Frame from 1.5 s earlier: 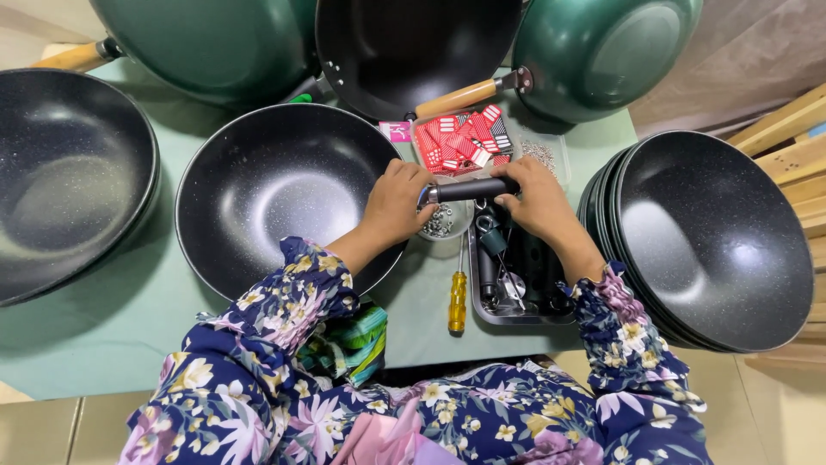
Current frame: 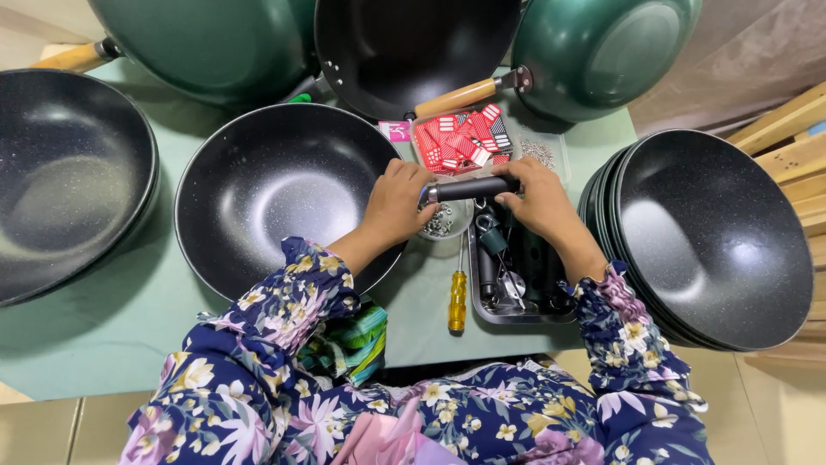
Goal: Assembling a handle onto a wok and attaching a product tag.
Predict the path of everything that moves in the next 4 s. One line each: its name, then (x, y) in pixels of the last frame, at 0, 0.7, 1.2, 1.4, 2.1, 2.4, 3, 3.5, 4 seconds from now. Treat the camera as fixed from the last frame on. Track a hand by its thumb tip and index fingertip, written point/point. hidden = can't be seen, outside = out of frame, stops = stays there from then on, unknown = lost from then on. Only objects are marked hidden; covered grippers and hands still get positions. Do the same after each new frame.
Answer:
metal eye bolt with green end cap: (493, 242) (493, 242) (495, 244) (495, 247) (508, 244) (510, 242) (504, 247) (499, 238) (428, 182)
left hand: (434, 207)/(433, 181) (434, 206)/(436, 182) (434, 204)/(435, 181) (434, 206)/(435, 181) (433, 204)/(432, 179) (432, 205)/(431, 178) (492, 283)/(486, 263) (490, 252)/(481, 262) (428, 196)/(424, 155)
right hand: (499, 199)/(493, 172) (514, 196)/(515, 184) (489, 230)/(486, 213) (482, 231)/(481, 216) (511, 197)/(509, 192) (524, 188)/(520, 181) (519, 193)/(511, 192) (532, 184)/(527, 179) (522, 166)/(526, 162)

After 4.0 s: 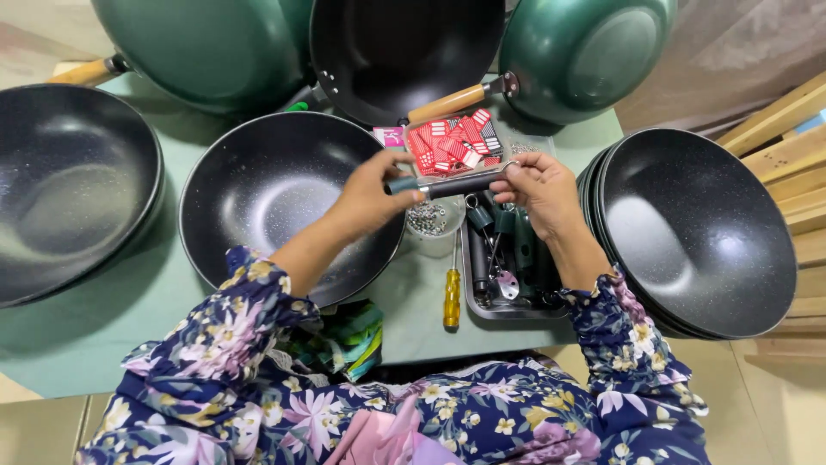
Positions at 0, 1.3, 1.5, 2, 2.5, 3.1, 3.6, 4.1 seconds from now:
metal eye bolt with green end cap: (419, 183) (398, 168) (404, 178) (396, 185) (399, 171) (384, 167) (381, 166) (349, 143)
left hand: (420, 196)/(414, 158) (400, 188)/(379, 119) (407, 197)/(396, 129) (367, 154)/(368, 132) (333, 141)/(317, 120) (356, 177)/(366, 174) (354, 175)/(363, 173) (320, 133)/(317, 125)
right hand: (509, 167)/(513, 163) (391, 202)/(390, 196) (391, 194)/(391, 187) (399, 199)/(398, 195) (419, 190)/(419, 175) (445, 151)/(454, 133) (441, 151)/(444, 136) (423, 182)/(417, 176)

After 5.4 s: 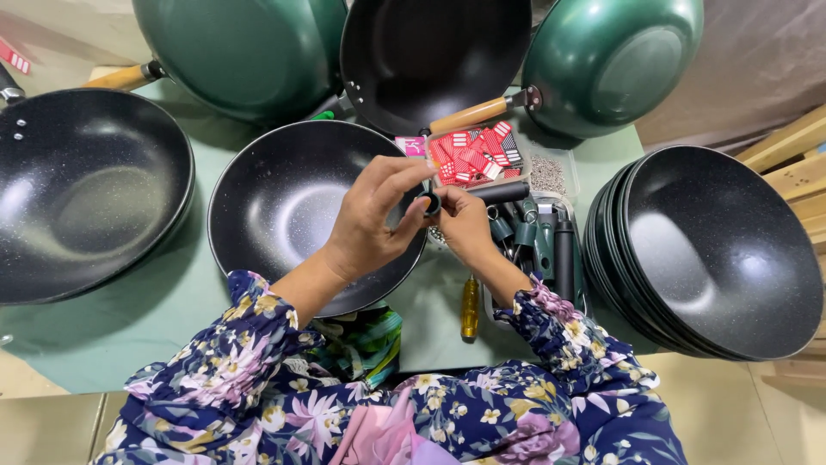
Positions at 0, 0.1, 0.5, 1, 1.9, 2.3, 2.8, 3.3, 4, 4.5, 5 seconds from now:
metal eye bolt with green end cap: (429, 201) (426, 196) (426, 171) (433, 179) (374, 159) (394, 164) (420, 185) (428, 177) (393, 179) (389, 155) (401, 155)
left hand: (427, 197)/(436, 164) (410, 183)/(413, 148) (339, 160)/(340, 138) (366, 190)/(369, 183) (340, 158)/(345, 149) (359, 141)/(353, 127) (363, 136)/(364, 131) (352, 172)/(357, 167) (360, 181)/(366, 178) (374, 146)/(363, 131) (401, 162)/(388, 134)
right hand: (422, 200)/(422, 198) (428, 200)/(425, 194) (454, 179)/(457, 169) (459, 173)/(463, 166) (461, 184)/(457, 177) (438, 202)/(431, 195) (442, 200)/(434, 191) (465, 176)/(464, 165) (466, 175)/(467, 164) (437, 203)/(431, 193) (430, 208)/(426, 196)

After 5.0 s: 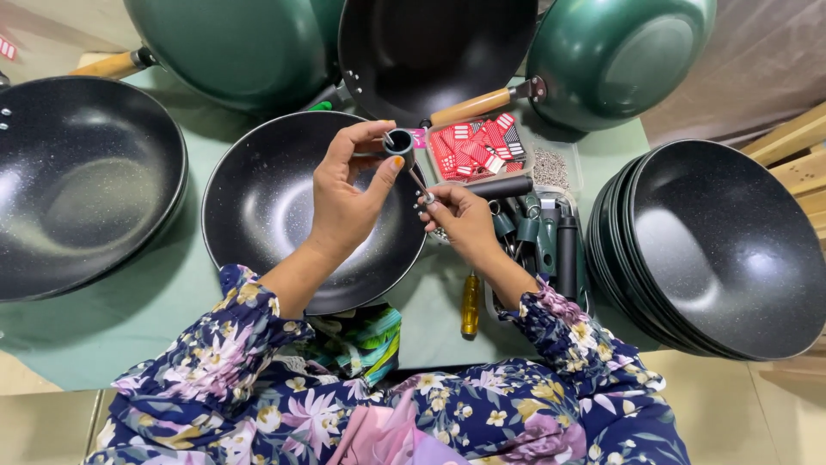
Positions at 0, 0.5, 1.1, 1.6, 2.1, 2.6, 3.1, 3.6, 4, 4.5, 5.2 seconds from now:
black cylindrical handle grip: (494, 189) (494, 189) (494, 189) (494, 189) (494, 189) (513, 188) stops
metal eye bolt with green end cap: (401, 149) (411, 167) (442, 175) (524, 161) (637, 164) (613, 172) (542, 188) stops
left hand: (401, 157)/(388, 127) (412, 179)/(395, 146) (399, 164)/(404, 164) (453, 186)/(453, 175) (456, 218)/(452, 185) (447, 209)/(451, 188) stops
right hand: (430, 203)/(426, 191) (444, 193)/(441, 180) (468, 179)/(451, 177) (548, 158)/(552, 147) (664, 157)/(671, 145) (641, 160)/(651, 144) (558, 179)/(562, 168) (553, 182)/(560, 171) (551, 182)/(560, 169) (552, 179)/(556, 170) (529, 205)/(540, 175)

